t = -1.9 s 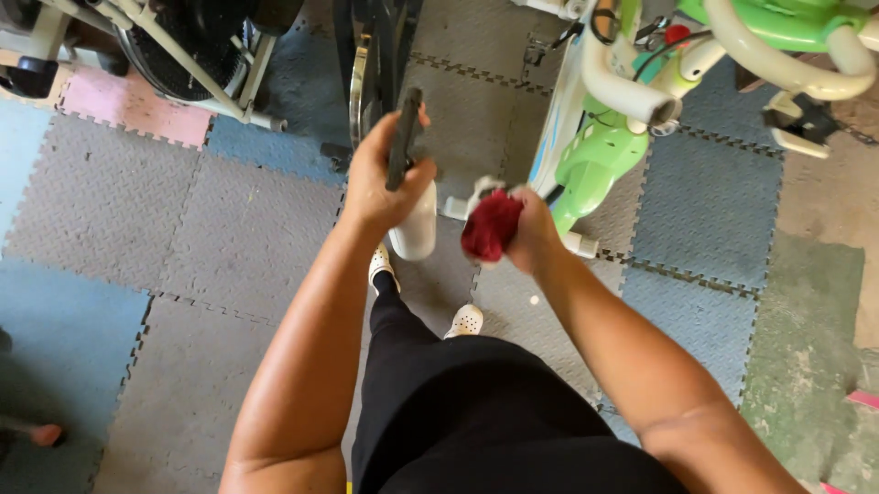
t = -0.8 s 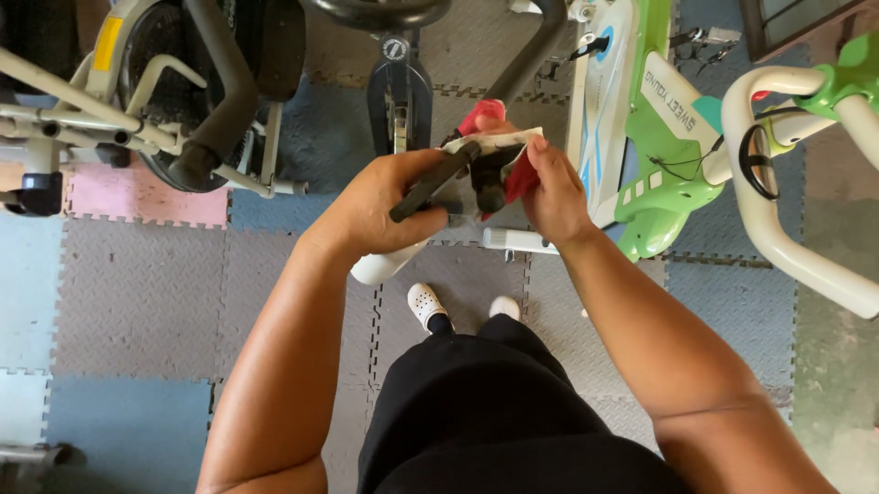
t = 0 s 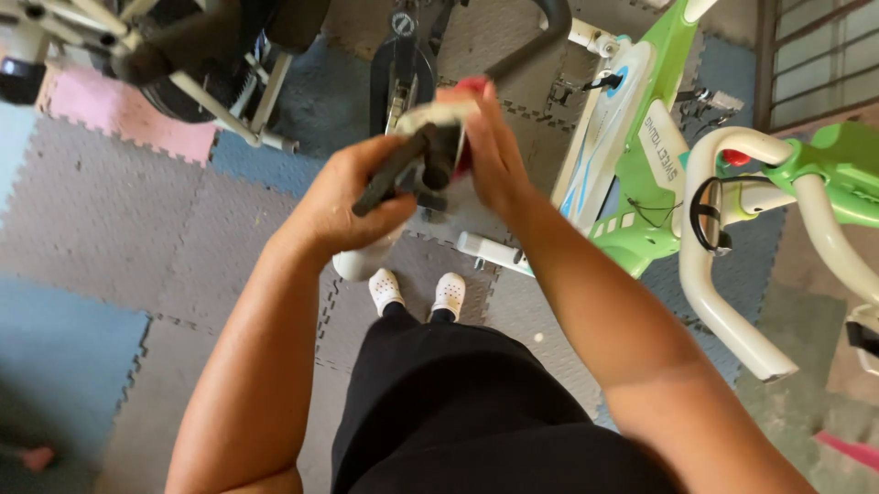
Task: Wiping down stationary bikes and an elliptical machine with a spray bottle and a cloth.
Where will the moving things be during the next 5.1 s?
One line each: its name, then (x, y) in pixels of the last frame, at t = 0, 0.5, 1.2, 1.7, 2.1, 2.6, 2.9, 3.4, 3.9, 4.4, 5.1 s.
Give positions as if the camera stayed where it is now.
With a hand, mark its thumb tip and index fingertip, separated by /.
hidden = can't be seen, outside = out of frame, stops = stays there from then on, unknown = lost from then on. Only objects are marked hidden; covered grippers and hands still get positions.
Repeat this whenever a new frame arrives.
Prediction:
white spray bottle with black trigger: (385, 199) (374, 213) (356, 204) (351, 174) (345, 190) (333, 182) (343, 187) (353, 193) (387, 208) (403, 220) (400, 220)
red cleaning cloth: (460, 121) (437, 130) (477, 170) (443, 191) (445, 197) (412, 143) (438, 98) (441, 169) (444, 126) (450, 123) (464, 111)
left hand: (402, 205)/(417, 160) (393, 204)/(397, 160) (376, 212)/(408, 173) (370, 179)/(396, 124) (361, 202)/(400, 144) (341, 200)/(387, 123) (356, 203)/(401, 129) (367, 209)/(409, 126) (386, 218)/(395, 106) (417, 210)/(457, 153) (419, 219)/(456, 148)
right hand: (479, 116)/(443, 108) (451, 106)/(420, 130) (477, 126)/(459, 150) (478, 170)/(452, 166) (508, 169)/(471, 153) (455, 136)/(435, 134) (468, 93)/(456, 102) (474, 155)/(458, 149) (479, 129)/(443, 115) (484, 129)/(461, 118) (485, 89)/(475, 94)

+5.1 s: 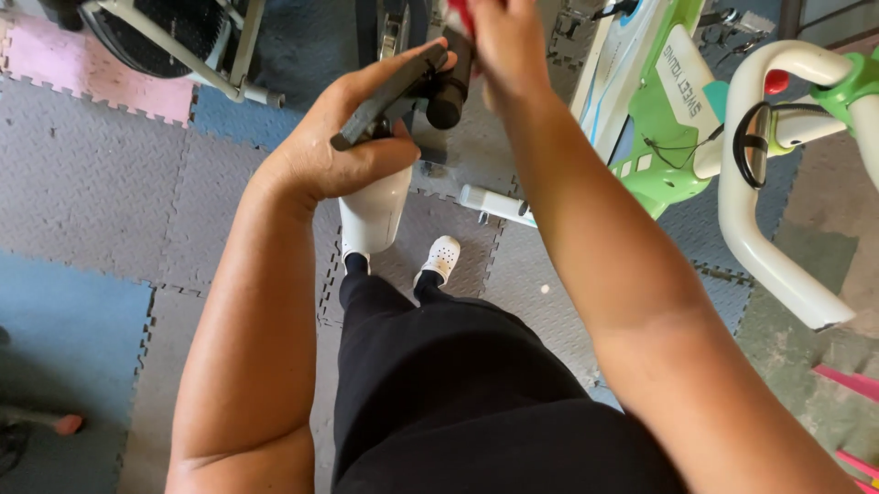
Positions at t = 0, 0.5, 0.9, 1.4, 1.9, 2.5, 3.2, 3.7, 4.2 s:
white spray bottle with black trigger: (380, 144) (387, 103) (426, 134) (432, 127) (430, 133) (426, 130) (412, 108) (478, 109) (501, 110)
red cleaning cloth: (459, 16) (517, 24) (554, 41) (540, 25) (546, 5) (541, 31) outside outside hidden
left hand: (403, 143)/(443, 48) (421, 112)/(458, 54) (451, 149)/(489, 107) (450, 141)/(478, 101) (455, 147)/(482, 108) (449, 145)/(496, 91) (431, 122)/(493, 65) (502, 115)/(506, 81) (525, 121)/(529, 79)
right hand: outside (495, 7)/(483, 18) outside (525, 16)/(515, 22) (551, 2)/(561, 3) outside outside (571, 25)/(581, 23) unknown

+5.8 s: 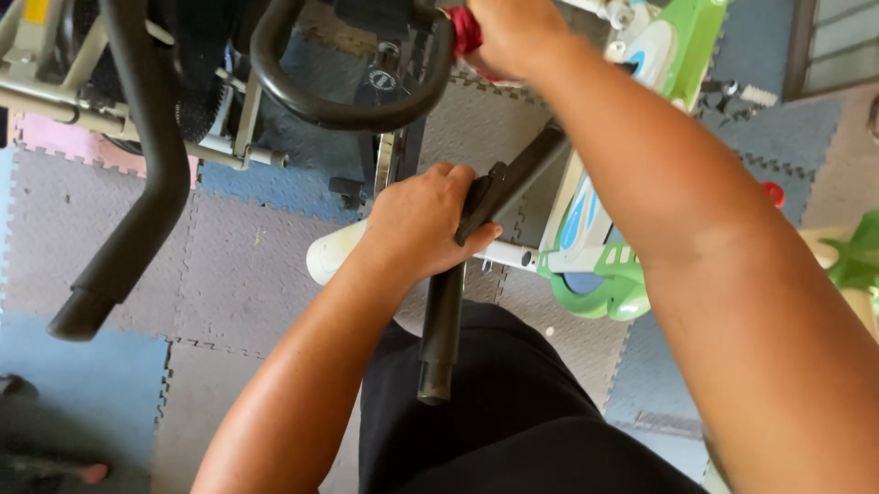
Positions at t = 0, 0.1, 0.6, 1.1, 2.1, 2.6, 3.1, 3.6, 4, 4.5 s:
white spray bottle with black trigger: (412, 226) (409, 225) (397, 225) (406, 221) (489, 190) (455, 216) (457, 188) (460, 185) (427, 199) (420, 139)
red cleaning cloth: (467, 33) (485, 45) (453, 31) (461, 23) (575, 127) (689, 92) (485, 48) (487, 49) (483, 19) outside
left hand: (496, 232)/(463, 193) (496, 233)/(464, 191) (495, 230)/(464, 190) (504, 223)/(465, 174) (521, 232)/(488, 142) (512, 186)/(490, 155) (486, 171)/(468, 137) (485, 166)/(464, 130) (443, 175)/(414, 127) (434, 85)/(419, 53)
right hand: (471, 57)/(474, 28) (465, 74)/(469, 53) (451, 58)/(452, 16) (461, 40)/(472, 4) (569, 103)/(560, 125) (683, 59)/(662, 57) (502, 54)/(505, 28) (465, 76)/(490, 67) (495, 34)/(507, 11) outside

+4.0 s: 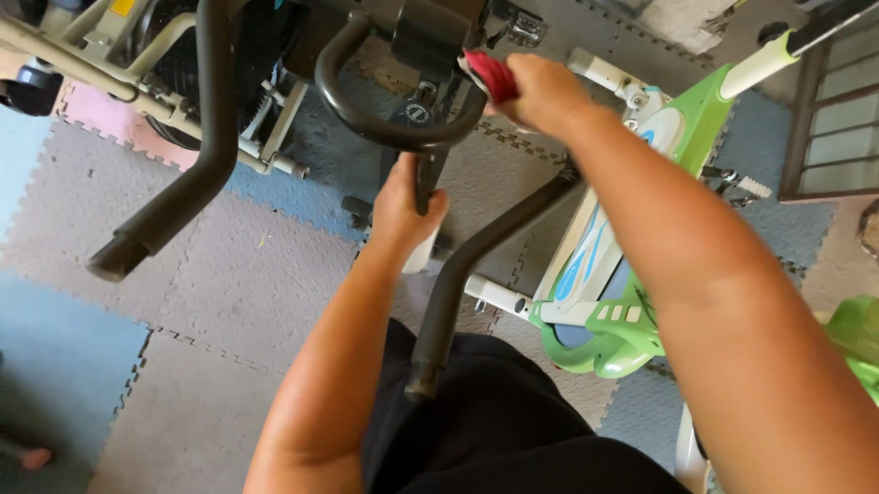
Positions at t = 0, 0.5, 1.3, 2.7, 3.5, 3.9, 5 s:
white spray bottle with black trigger: (422, 209) (424, 160) (413, 155) (414, 160) (428, 153) (426, 158) (418, 158)
red cleaning cloth: (490, 78) (597, 64) (459, 36) (511, 14) (516, 21) (456, 42) (454, 44)
left hand: (439, 191)/(421, 149) (443, 120)/(435, 94) (432, 144)/(426, 106) (437, 142)/(432, 106) (446, 122)/(443, 99) (443, 121)/(438, 107) (439, 138)/(429, 104)
right hand: (498, 90)/(510, 75) (620, 35)/(603, 54) (470, 43)/outside (531, 15)/outside (535, 9)/outside (469, 60)/outside (445, 54)/(455, 2)

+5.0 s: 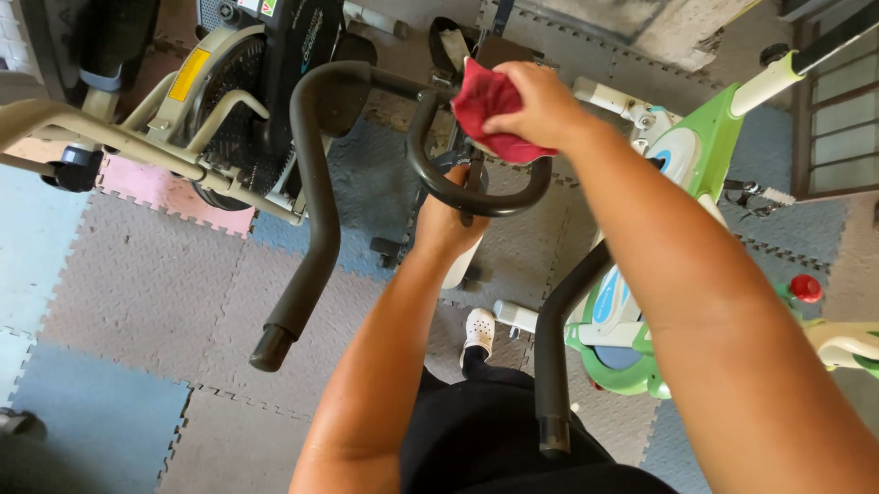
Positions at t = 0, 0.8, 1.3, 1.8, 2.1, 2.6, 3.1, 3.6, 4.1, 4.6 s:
white spray bottle with black trigger: (466, 224) (460, 230) (456, 232) (446, 236) (447, 238) (427, 270) (409, 278) (397, 269) stops
red cleaning cloth: (492, 113) (530, 102) (489, 121) (518, 114) (589, 114) (601, 166) (455, 193) (448, 187) (436, 186) (423, 134)
left hand: (485, 203)/(472, 172) (482, 214)/(475, 184) (482, 217)/(475, 189) (470, 223)/(469, 195) (474, 223)/(474, 199) (449, 246)/(444, 219) (432, 253)/(430, 226) (422, 254)/(425, 227) (413, 243)/(409, 211) (415, 244)/(407, 216)
right hand: (485, 124)/(490, 73) (525, 92)/(527, 62) (497, 152)/(491, 76) (526, 139)/(530, 78) (592, 101)/(610, 70) (626, 148)/(636, 118) (458, 200)/(483, 185) (474, 208)/(468, 161) (439, 191)/(462, 183) (418, 146)/(437, 144)

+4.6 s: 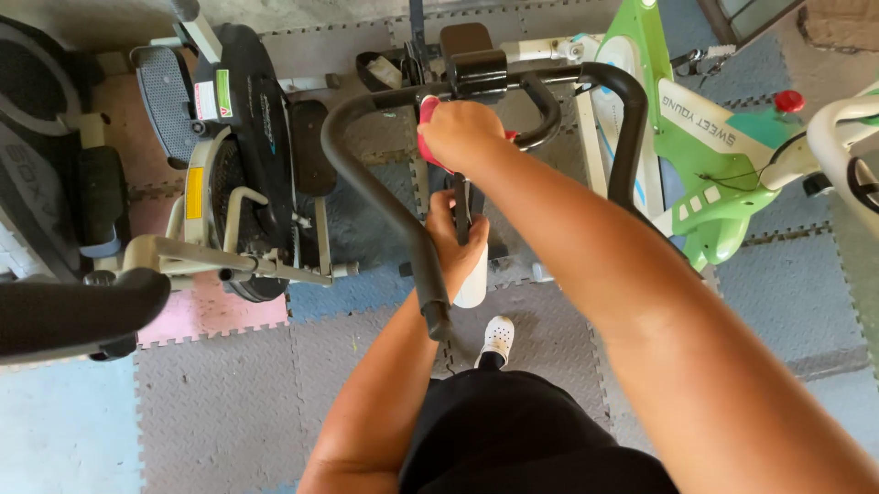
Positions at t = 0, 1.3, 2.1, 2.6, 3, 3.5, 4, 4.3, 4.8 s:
white spray bottle with black trigger: (467, 242) (470, 225) (472, 231) (480, 229) (470, 227) (474, 218) (483, 205) (511, 188) (519, 190)
red cleaning cloth: (433, 130) (430, 130) (447, 123) (501, 123) (425, 117) (434, 116) (528, 96) (536, 102) (518, 80)
left hand: (476, 216)/(458, 197) (477, 203)/(461, 179) (480, 208)/(467, 186) (489, 205)/(478, 182) (482, 209)/(467, 185) (487, 198)/(472, 172) (493, 189)/(471, 163) (518, 179)/(464, 120) (524, 183)/(465, 121)
right hand: (434, 141)/(447, 134) (442, 125)/(438, 121) (469, 151)/(448, 109) (538, 140)/(507, 116) (435, 127)/(438, 116) (439, 138)/(451, 108) (560, 108)/(526, 91) (529, 138)/(516, 116) (536, 107)/(523, 89)

